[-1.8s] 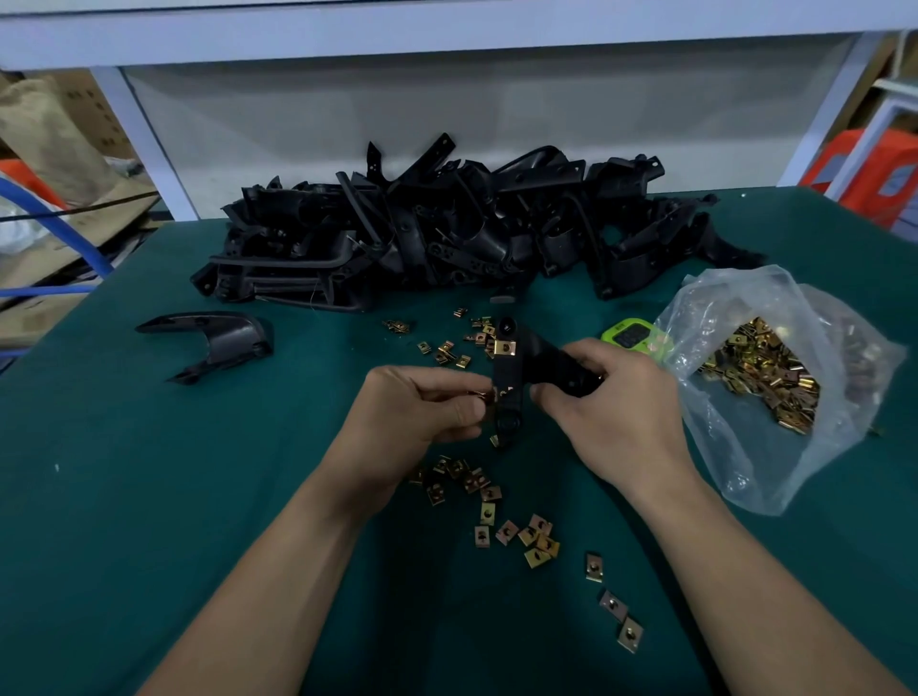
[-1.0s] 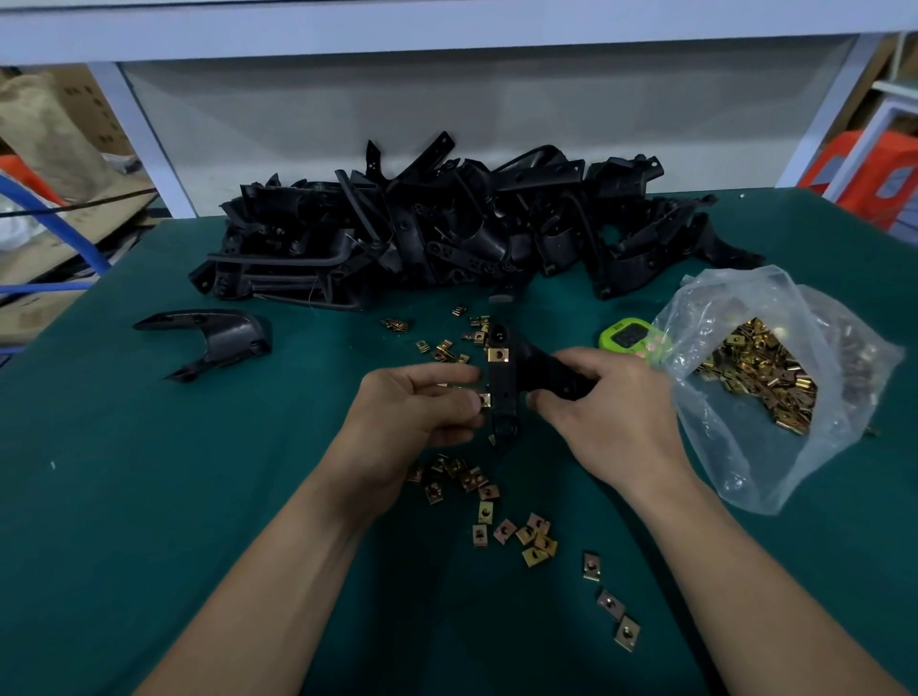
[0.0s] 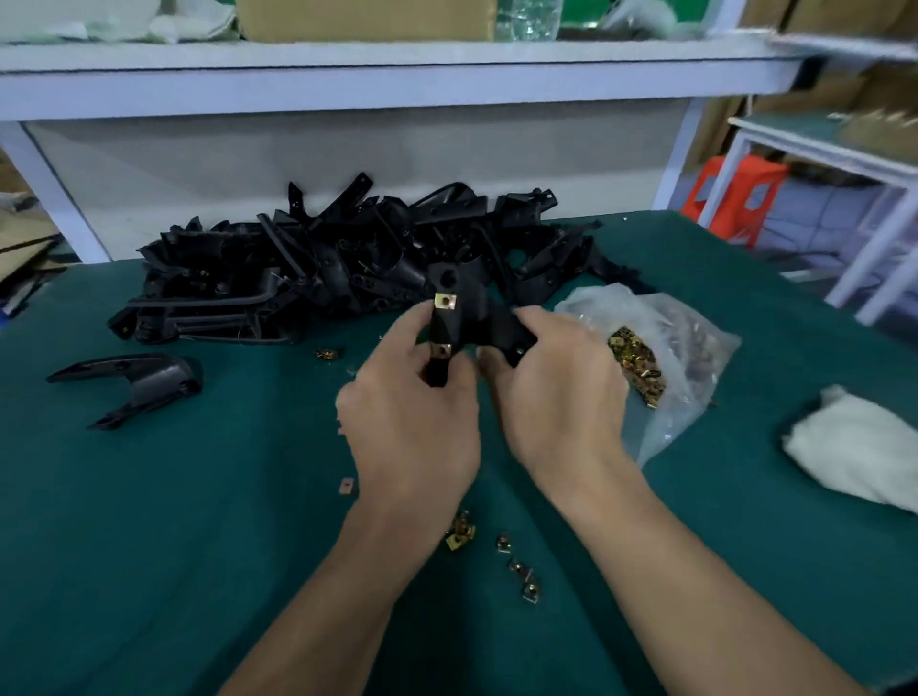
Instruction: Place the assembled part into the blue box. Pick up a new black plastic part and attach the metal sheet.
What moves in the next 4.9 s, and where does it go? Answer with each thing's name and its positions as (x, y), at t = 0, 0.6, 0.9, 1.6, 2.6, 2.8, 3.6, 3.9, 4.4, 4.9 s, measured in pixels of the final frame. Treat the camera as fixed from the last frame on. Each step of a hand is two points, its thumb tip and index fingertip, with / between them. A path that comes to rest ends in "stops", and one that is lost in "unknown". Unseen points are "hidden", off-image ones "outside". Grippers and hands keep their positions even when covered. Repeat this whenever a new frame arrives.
black plastic bracket: (476, 316) outside outside outside hidden hidden hidden hidden hidden hidden
black plastic bracket: hidden hidden hidden hidden hidden hidden (444, 262) (463, 267) (416, 382) (413, 371)
left hand: (468, 341)/(463, 295) outside outside outside (458, 298)/(464, 362) (336, 339)/(341, 382) (379, 371)/(381, 371) (366, 356)/(375, 358) (336, 357)/(360, 366) (340, 360)/(347, 363)
right hand: (488, 340)/(505, 344) outside outside outside (508, 390)/(491, 378) (413, 378)/(403, 358) (435, 291)/(439, 296) (505, 282)/(512, 253) (476, 393)/(456, 378) (429, 383)/(435, 355)

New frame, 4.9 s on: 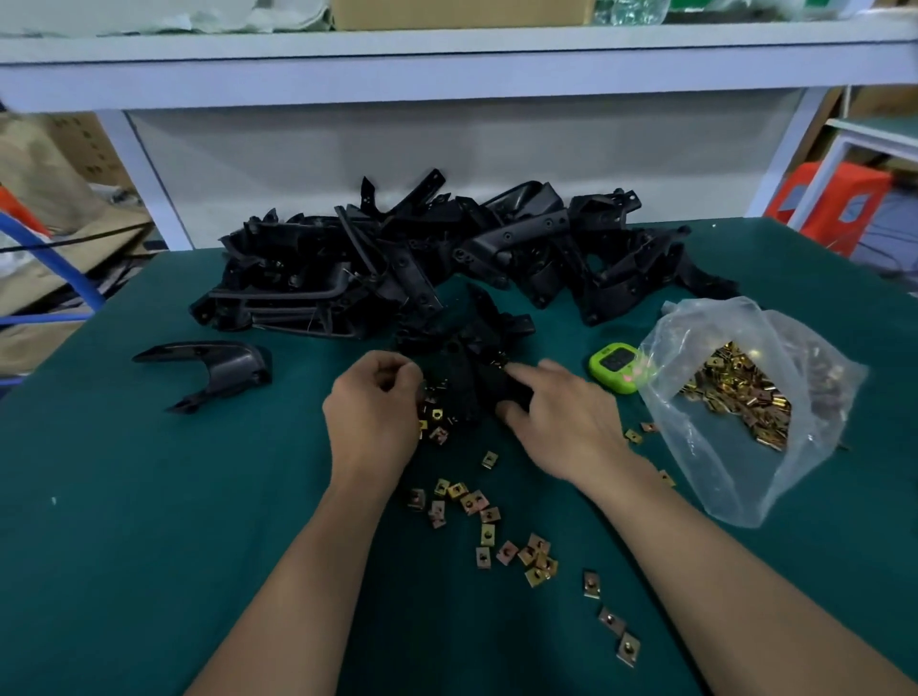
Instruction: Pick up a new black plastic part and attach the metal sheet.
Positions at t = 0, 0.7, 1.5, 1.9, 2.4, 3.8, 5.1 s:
black plastic bracket: (480, 379) (506, 391) (515, 393) (509, 399) (504, 404) (494, 401) (522, 376)
brass metal clip: hidden hidden (466, 372) hidden hidden hidden (496, 357)
left hand: (407, 363)/(416, 367) (446, 376)/(457, 368) (462, 371)/(474, 392) (458, 373)/(472, 386) (448, 369)/(447, 357) (439, 370)/(459, 380) (430, 367)/(438, 396)
right hand: (497, 394)/(504, 363) (511, 413)/(526, 397) (522, 416)/(527, 389) (523, 421)/(528, 402) (516, 421)/(522, 397) (512, 421)/(526, 410) (532, 406)/(542, 401)

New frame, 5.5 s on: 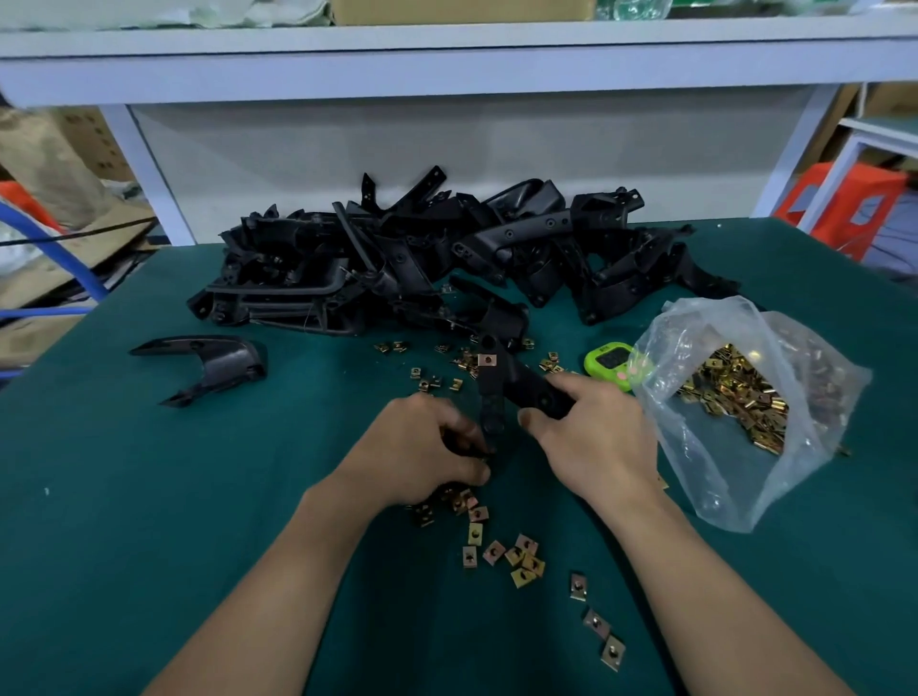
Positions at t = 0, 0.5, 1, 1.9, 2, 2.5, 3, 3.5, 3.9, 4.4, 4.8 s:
black plastic bracket: (514, 382) (517, 378) (523, 373) (533, 366) (531, 366) (527, 369) (521, 375) stops
brass metal clip: (486, 360) (491, 353) (499, 346) (511, 339) (509, 340) (503, 345) (494, 360) stops
left hand: (491, 474)/(494, 451) (452, 402)/(452, 385) (408, 394)/(415, 371) (461, 396)/(460, 379) (467, 393)/(475, 378) (477, 405)/(481, 417) (468, 407)/(474, 417) (479, 411)/(486, 409) (477, 410)/(481, 392) (474, 410)/(468, 368) (479, 402)/(469, 364)
right hand: (523, 407)/(538, 397) (526, 402)/(537, 394) (527, 398)/(538, 389) (533, 393)/(546, 390) (532, 393)/(545, 387) (528, 395)/(537, 377) (530, 398)/(532, 369) (530, 405)/(536, 382) (526, 406)/(529, 382) (525, 406)/(533, 393) (526, 405)/(541, 399)

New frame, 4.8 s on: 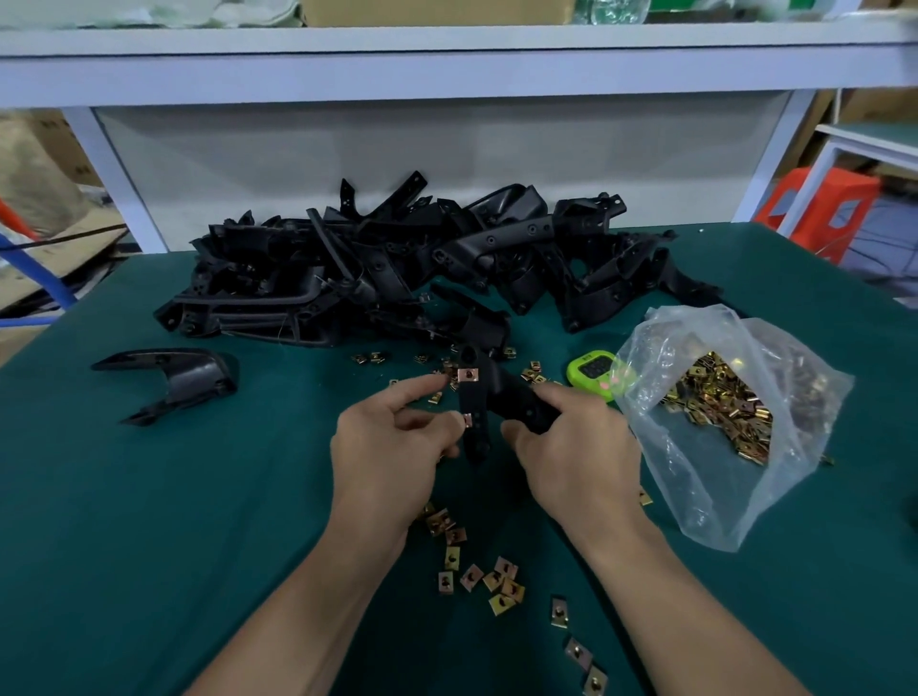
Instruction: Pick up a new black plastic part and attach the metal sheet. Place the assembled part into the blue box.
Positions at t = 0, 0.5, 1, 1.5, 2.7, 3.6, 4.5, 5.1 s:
black plastic bracket: (499, 392) (503, 374) (486, 376) (886, 411) outside hidden hidden hidden
brass metal clip: (468, 375) (478, 357) (460, 346) (803, 300) hidden hidden hidden hidden
brass metal clip: (466, 420) (472, 404) (451, 392) (744, 375) hidden hidden hidden hidden
left hand: (457, 417)/(446, 377) (499, 424)/(499, 433) (463, 411)/(455, 437) (803, 383)/(853, 286) outside outside (447, 418)/(399, 362) (446, 409)/(459, 404)
right hand: (507, 418)/(522, 411) (505, 405)/(521, 404) (492, 427)/(493, 405) (870, 522)/(866, 417) outside outside (468, 352)/(512, 295) (482, 318)/(480, 281)

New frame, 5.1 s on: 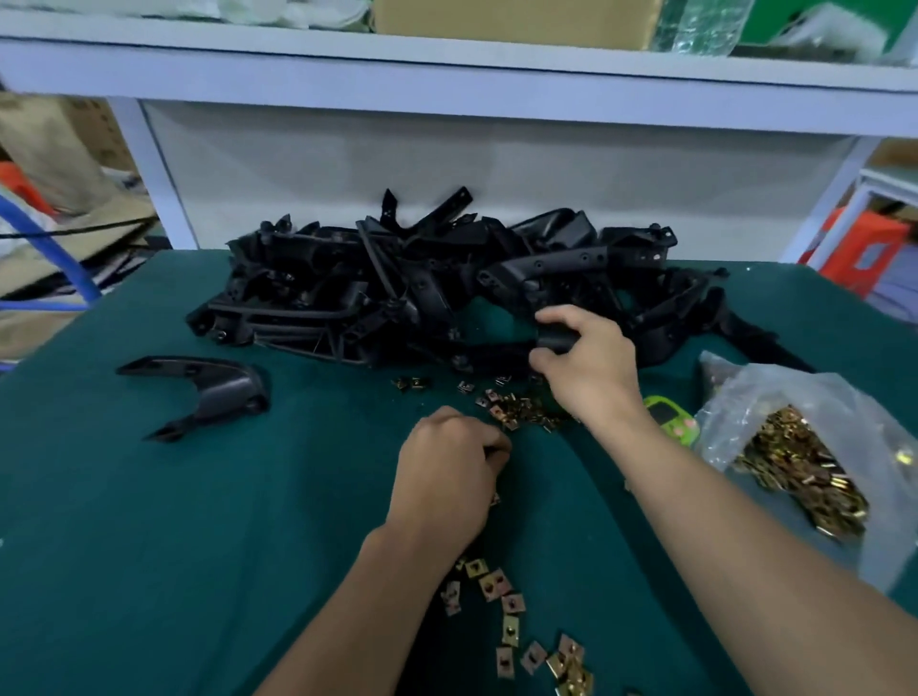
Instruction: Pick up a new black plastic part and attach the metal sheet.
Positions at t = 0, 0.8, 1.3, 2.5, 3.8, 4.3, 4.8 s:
black plastic bracket: (536, 344) (560, 517) (622, 484) (615, 512) (624, 507) (547, 495) (571, 467)
left hand: (494, 449)/(509, 444) (460, 466)/(468, 463) (436, 429)/(445, 443) (465, 464)/(476, 464) (474, 463)/(481, 454) (463, 445)/(471, 457) (490, 455)/(501, 453)
right hand: (536, 351)/(537, 312) (631, 494)/(574, 444) (597, 482)/(579, 441) (595, 549)/(592, 460) (603, 553)/(603, 489) (581, 524)/(557, 444) (559, 502)/(566, 434)

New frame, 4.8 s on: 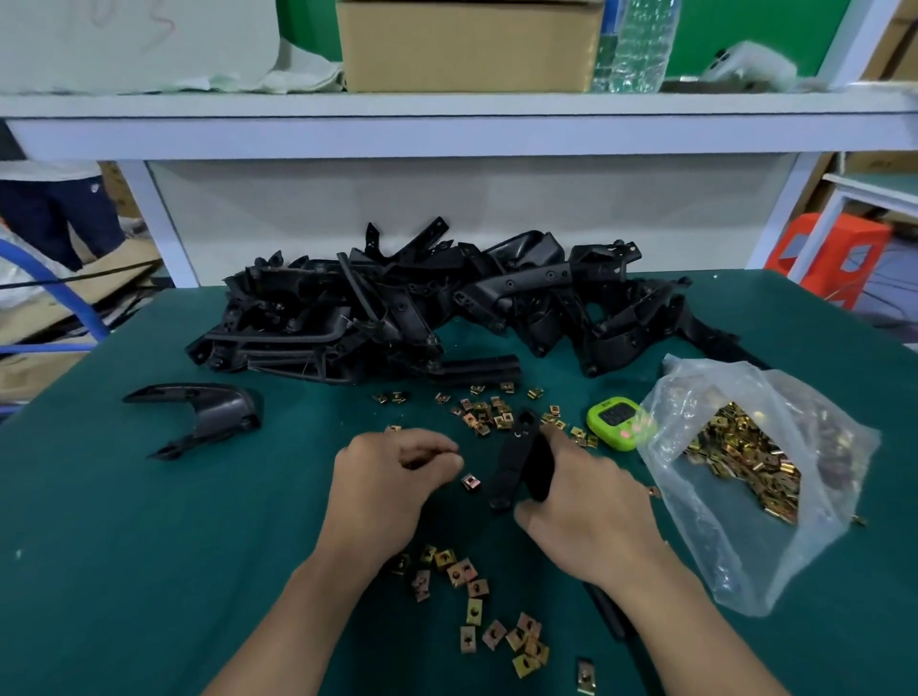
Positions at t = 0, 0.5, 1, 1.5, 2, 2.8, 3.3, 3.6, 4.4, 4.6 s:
black plastic bracket: (531, 462) (521, 456) (506, 471) (507, 476) (499, 453) (504, 457) (520, 441) stops
brass metal clip: hidden (460, 441) (477, 455) (482, 467) (476, 448) (489, 437) (506, 423) stops
brass metal clip: hidden hidden hidden hidden hidden hidden hidden (485, 455) (497, 472) (504, 471)
left hand: (457, 456)/(463, 452) (459, 445)/(463, 429) (476, 459)/(479, 448) (487, 469)/(487, 473) (499, 459)/(485, 487) (455, 451)/(462, 453) (504, 479)/(482, 458) (486, 463)/(491, 441) (494, 466)/(488, 431) (502, 469)/(496, 432)
right hand: (521, 496)/(528, 433) (520, 466)/(520, 391) (523, 478)/(508, 409) (522, 494)/(504, 413) (515, 472)/(509, 406) (525, 469)/(522, 426) (530, 457)/(536, 418) (534, 452)/(543, 414) (529, 462)/(534, 402) (529, 461)/(535, 403)

